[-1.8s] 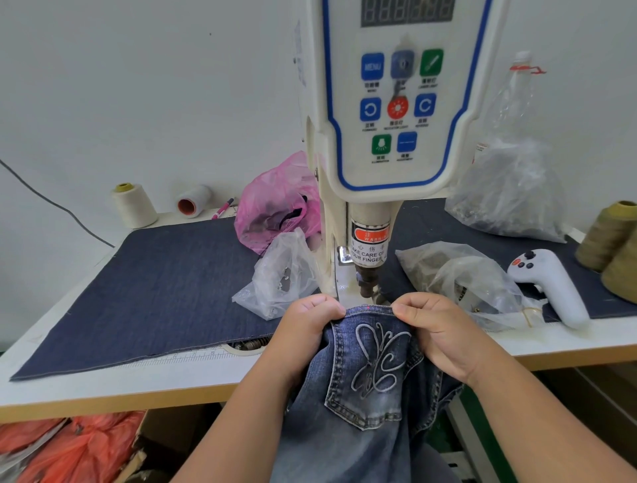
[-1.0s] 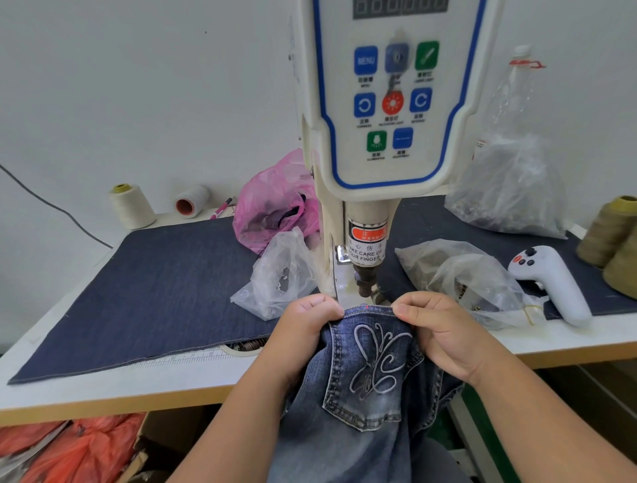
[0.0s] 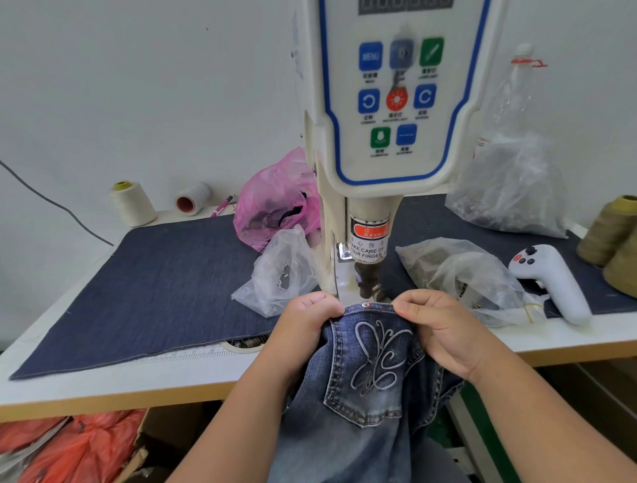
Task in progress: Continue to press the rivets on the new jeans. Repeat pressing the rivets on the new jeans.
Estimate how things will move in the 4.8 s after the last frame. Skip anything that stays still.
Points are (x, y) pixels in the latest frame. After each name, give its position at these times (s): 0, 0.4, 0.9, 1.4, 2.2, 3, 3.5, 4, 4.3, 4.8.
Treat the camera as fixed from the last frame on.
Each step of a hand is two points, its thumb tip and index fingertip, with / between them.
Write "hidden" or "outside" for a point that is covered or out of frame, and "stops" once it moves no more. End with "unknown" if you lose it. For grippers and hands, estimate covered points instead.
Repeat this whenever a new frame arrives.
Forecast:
blue jeans with butterfly embroidery: (358, 398) (359, 397) (350, 404) (323, 443) (327, 442) (236, 338) (219, 319) (193, 299) stops
left hand: (343, 312)/(344, 318) (343, 312)/(343, 317) (345, 313)/(344, 321) (340, 348)/(330, 356) (314, 435)/(279, 388) unknown
right hand: (392, 309)/(390, 313) (392, 308)/(389, 313) (390, 311)/(385, 319) (352, 428)/(351, 355) (291, 301)/(285, 257) (348, 368)/(337, 354) (429, 297)/(419, 294) (425, 306)/(418, 302) stops

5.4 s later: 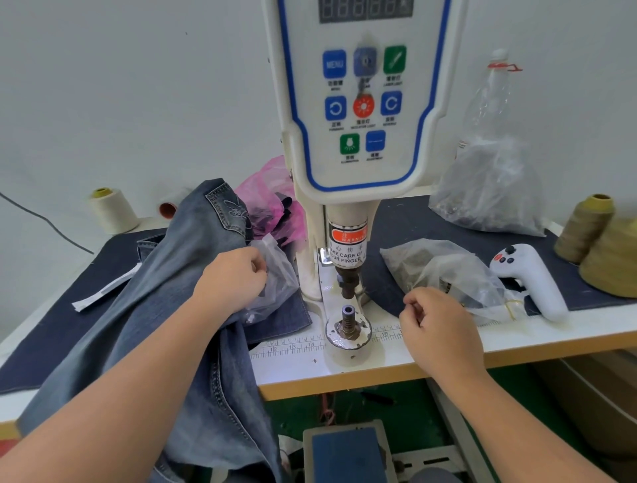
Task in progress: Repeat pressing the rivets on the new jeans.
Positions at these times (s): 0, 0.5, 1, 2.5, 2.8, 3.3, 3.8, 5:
left hand: (256, 270)/(262, 275) (333, 306)/(333, 318) (340, 302)/(341, 310) (276, 293)/(284, 291) (264, 296)/(272, 299) (265, 298)/(272, 300) stops
right hand: (409, 307)/(403, 305) (409, 308)/(403, 306) (410, 308)/(404, 307) (464, 291)/(448, 302) (444, 292)/(440, 298) (442, 290)/(451, 303) (444, 293)/(440, 300) (353, 301)/(355, 309)

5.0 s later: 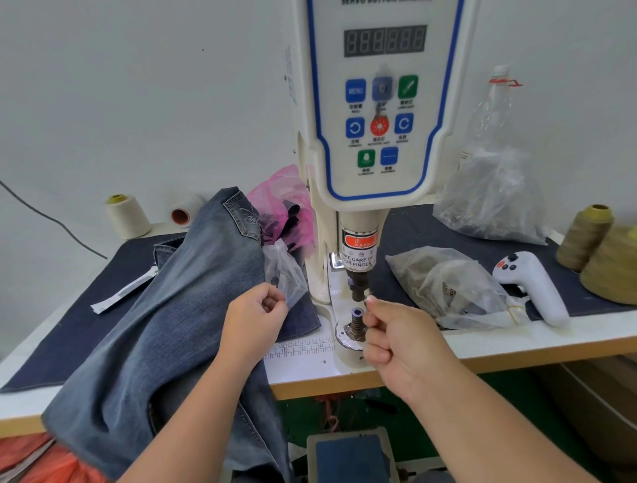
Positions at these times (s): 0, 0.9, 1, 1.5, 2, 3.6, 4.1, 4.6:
blue jeans with butterfly embroidery: (174, 329) (174, 329) (174, 329) (174, 329) (174, 329) hidden (294, 404) (321, 413)
left hand: (279, 304)/(285, 306) (279, 306)/(287, 306) (279, 306)/(287, 307) (281, 305)/(287, 307) (275, 277)/(281, 274) unknown
right hand: (361, 304)/(363, 312) (369, 301)/(356, 302) (371, 299)/(355, 300) (379, 302)/(357, 296) (387, 313)/(355, 297) (331, 335)/(299, 317) (323, 369)/(321, 347) (369, 355)/(377, 373)

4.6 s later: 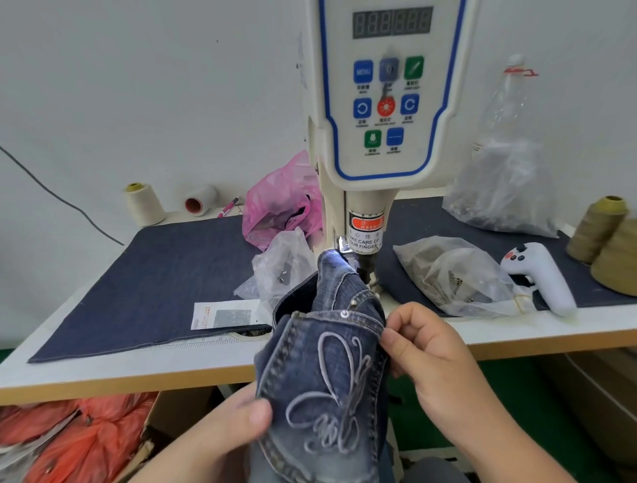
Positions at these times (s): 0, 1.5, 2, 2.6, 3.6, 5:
blue jeans with butterfly embroidery: (326, 388) (346, 413) (344, 390) (334, 369) (337, 364) (351, 370)
left hand: (285, 389)/(340, 343) (351, 359)/(357, 341) (350, 327)/(353, 326) (319, 327)/(352, 316) (331, 303)/(335, 295) (343, 299)/(340, 294)
right hand: (374, 335)/(381, 349) (395, 422)/(366, 389) (393, 344)/(386, 311) (372, 309)/(376, 282) (370, 288)/(362, 264) (381, 299)/(385, 272)

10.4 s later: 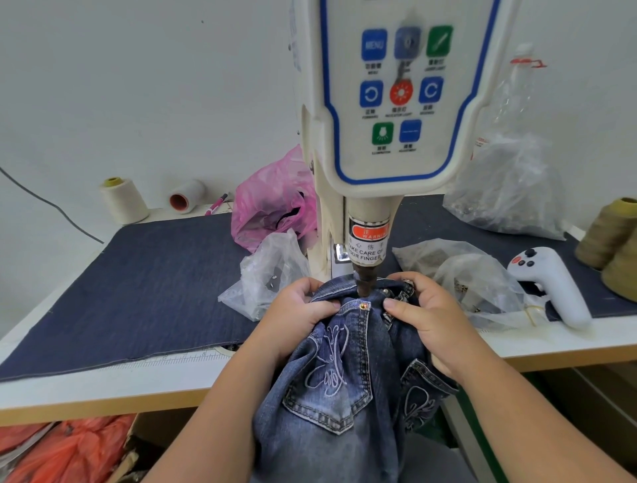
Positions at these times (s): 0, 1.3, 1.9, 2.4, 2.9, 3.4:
blue jeans with butterfly embroidery: (341, 388) (348, 404) (345, 414) (316, 417) (273, 385) (189, 347)
small metal rivet cap: (364, 306) (404, 368) hidden hidden hidden hidden
left hand: (337, 306)/(333, 296) (331, 336)/(335, 337) (344, 351)/(362, 331) (311, 328)/(330, 302) (280, 458)/(276, 319) (90, 303)/(175, 256)
right hand: (382, 305)/(382, 278) (389, 345)/(382, 315) (380, 355)/(386, 307) (351, 455)/(333, 410) (272, 292)/(250, 273) (221, 454)/(293, 288)

